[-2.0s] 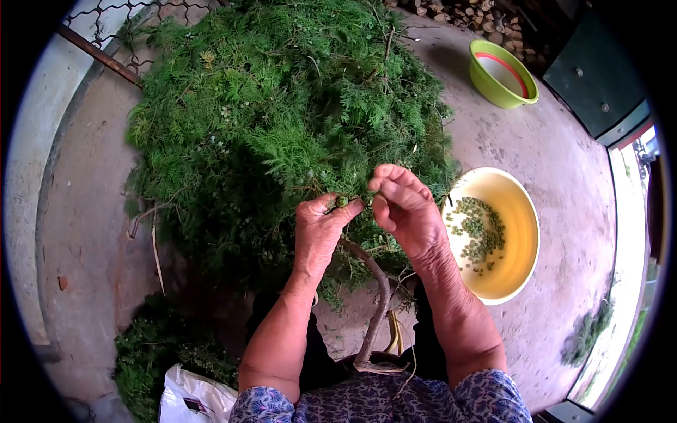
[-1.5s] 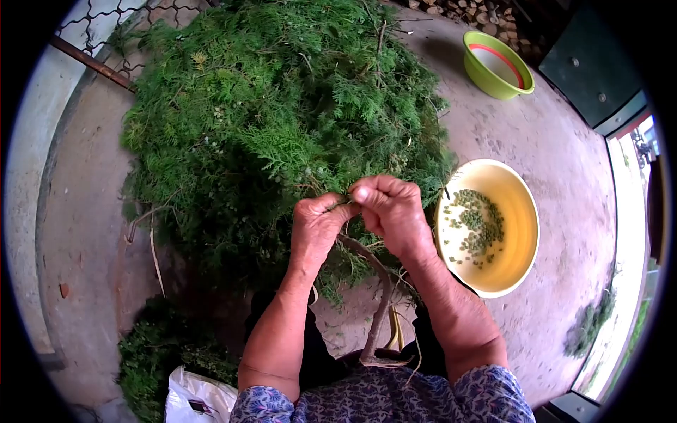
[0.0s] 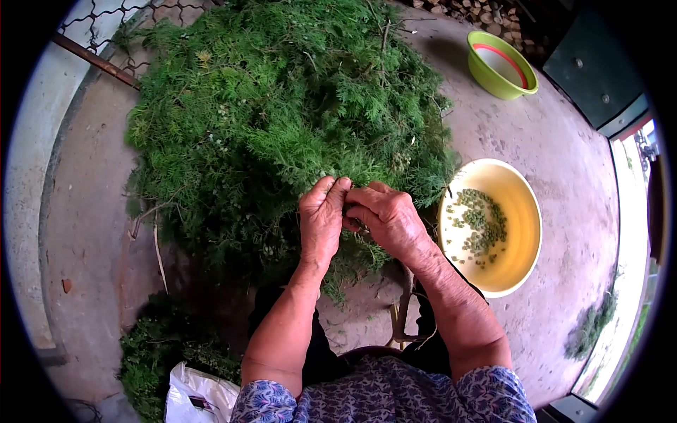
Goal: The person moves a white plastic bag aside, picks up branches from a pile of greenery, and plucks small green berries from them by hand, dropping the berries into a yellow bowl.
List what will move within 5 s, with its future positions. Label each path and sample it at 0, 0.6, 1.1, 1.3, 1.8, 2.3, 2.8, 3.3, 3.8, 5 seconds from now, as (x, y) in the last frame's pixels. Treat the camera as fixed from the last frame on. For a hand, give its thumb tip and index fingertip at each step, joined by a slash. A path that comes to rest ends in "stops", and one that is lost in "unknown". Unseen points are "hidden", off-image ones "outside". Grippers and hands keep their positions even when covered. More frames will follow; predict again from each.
leafy cypress branch with green berries: (338, 188) (341, 188) (345, 202) (344, 211) (350, 207) (336, 199) (339, 194) (342, 191) (340, 190) (349, 190)
left hand: (344, 179)/(348, 193) (349, 177)/(350, 193) (335, 172)/(338, 178) (334, 171)/(337, 179) (337, 175)/(339, 184) (319, 192)/(321, 189) (364, 193)/(370, 188) (359, 197)/(364, 191) (363, 198)/(360, 209) (366, 199)/(360, 212)
right hand: (356, 213)/(351, 197) (357, 199)/(357, 204) (442, 189)/(437, 185) (490, 211)/(494, 201) (425, 195)/(420, 190) (369, 197)/(363, 199) (359, 202)/(354, 200) (368, 205)/(379, 192) (380, 189)/(374, 182) (380, 191)/(375, 183)

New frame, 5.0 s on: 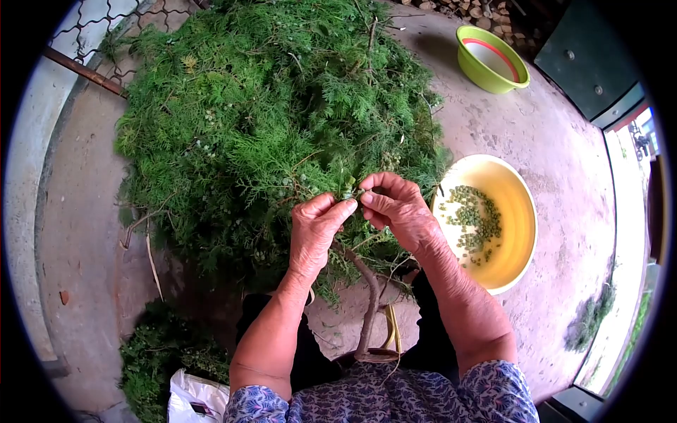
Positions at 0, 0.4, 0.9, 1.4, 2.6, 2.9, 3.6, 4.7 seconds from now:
left hand: (351, 203)/(345, 217) (352, 202)/(349, 212) (351, 208)/(345, 220) (363, 219)/(354, 232) (352, 205)/(356, 203) (357, 209)/(359, 208) (342, 194)/(342, 207) (337, 194)/(342, 205)
right hand: (364, 195)/(360, 186) (371, 191)/(365, 190) (412, 165)/(409, 160) (361, 190)/(360, 192) (394, 171)/(389, 181) (365, 195)/(364, 195) (357, 206)/(358, 204) (366, 194)/(365, 194)

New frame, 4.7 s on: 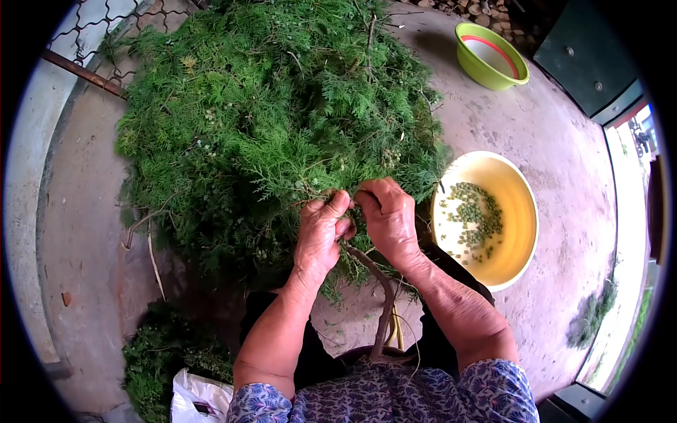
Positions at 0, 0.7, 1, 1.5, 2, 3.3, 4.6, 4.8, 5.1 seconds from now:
leafy cypress branch with green berries: (334, 192) (330, 222) (336, 223) (324, 222) (323, 214) (332, 214) (331, 209) (338, 206) (345, 203)
left hand: (338, 190)/(342, 201) (291, 182)/(306, 195) (293, 185)/(308, 200) (300, 196)/(295, 200) (343, 219)/(343, 218) (358, 219)/(353, 215) (349, 216)/(339, 204) (347, 211)/(340, 203) (351, 200)/(352, 179)
right hand: (367, 190)/(366, 191) (497, 192)/(495, 186) (393, 244)/(391, 252) (364, 224)/(361, 233) (337, 247)/(339, 242) (360, 210)/(361, 208) (361, 203)/(361, 207) (372, 196)/(368, 209) (366, 204)/(359, 206)

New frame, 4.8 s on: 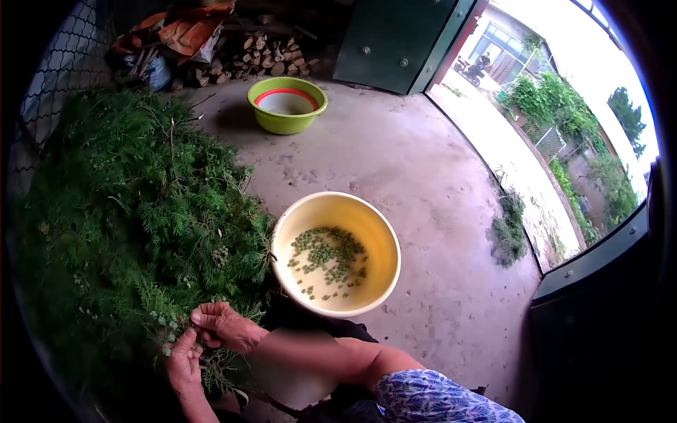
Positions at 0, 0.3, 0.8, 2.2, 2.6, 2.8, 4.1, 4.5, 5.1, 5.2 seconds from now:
left hand: (189, 330)/(183, 325) (179, 324)/(175, 305) (173, 328)/(172, 306) (184, 328)/(181, 326) (180, 328)/(177, 325) (176, 329)/(174, 330) (181, 330)/(176, 330) (183, 328)/(181, 329) (187, 334)/(185, 333) (189, 332)/(187, 332)
right hand: (191, 313)/(196, 323) (194, 320)/(191, 323) (184, 335)/(180, 334) (177, 324)/(179, 321) (184, 320)/(185, 318) (185, 311)/(186, 317) (183, 323)/(178, 317) (196, 307)/(191, 304) (330, 229)/(322, 225) (293, 235)/(284, 229)

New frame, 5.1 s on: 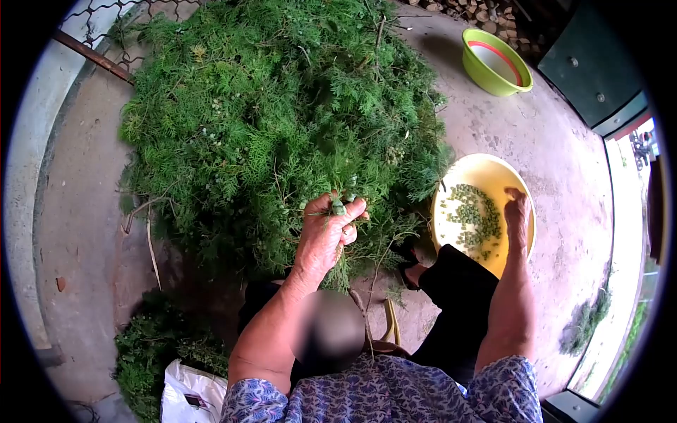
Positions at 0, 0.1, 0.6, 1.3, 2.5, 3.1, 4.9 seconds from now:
left hand: (359, 203)/(357, 201) (362, 203)/(360, 201) (363, 208)/(367, 208) (358, 210)/(354, 204) (359, 203)/(355, 209) (366, 206)/(357, 204) (355, 233)/(366, 227)
right hand: (511, 198)/(506, 190) (492, 180)/(487, 169) (364, 209)/(372, 188) (380, 193)/(374, 194) (381, 196)/(378, 193) (372, 200)/(371, 199) (415, 198)/(404, 195)

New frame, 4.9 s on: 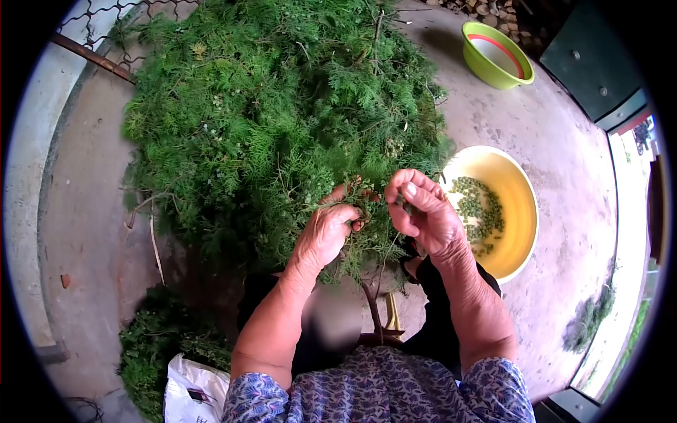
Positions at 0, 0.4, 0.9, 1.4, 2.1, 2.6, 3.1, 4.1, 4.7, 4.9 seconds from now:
leafy cypress branch with green berries: (338, 199) (341, 197) (338, 198) (340, 202) (335, 195) (338, 205) (329, 208) (331, 220) (328, 289) (329, 299)
left hand: (351, 223)/(361, 217) (365, 215)/(372, 197) (364, 214)/(371, 197) (374, 217)/(381, 208) (354, 194)/(360, 181) (344, 184)/(353, 177) (289, 168)/(313, 160) (314, 209)/(308, 193) (346, 317)/(347, 306) (335, 330)/(340, 318)
right hand: (407, 185)/(396, 182) (370, 209)/(364, 200) (362, 207)/(370, 201) (371, 203)/(381, 216) (509, 199)/(509, 202) (463, 183)/(459, 178) (388, 250)/(386, 245) (364, 249)/(360, 221) (346, 324)/(341, 310) (345, 344)/(336, 330)

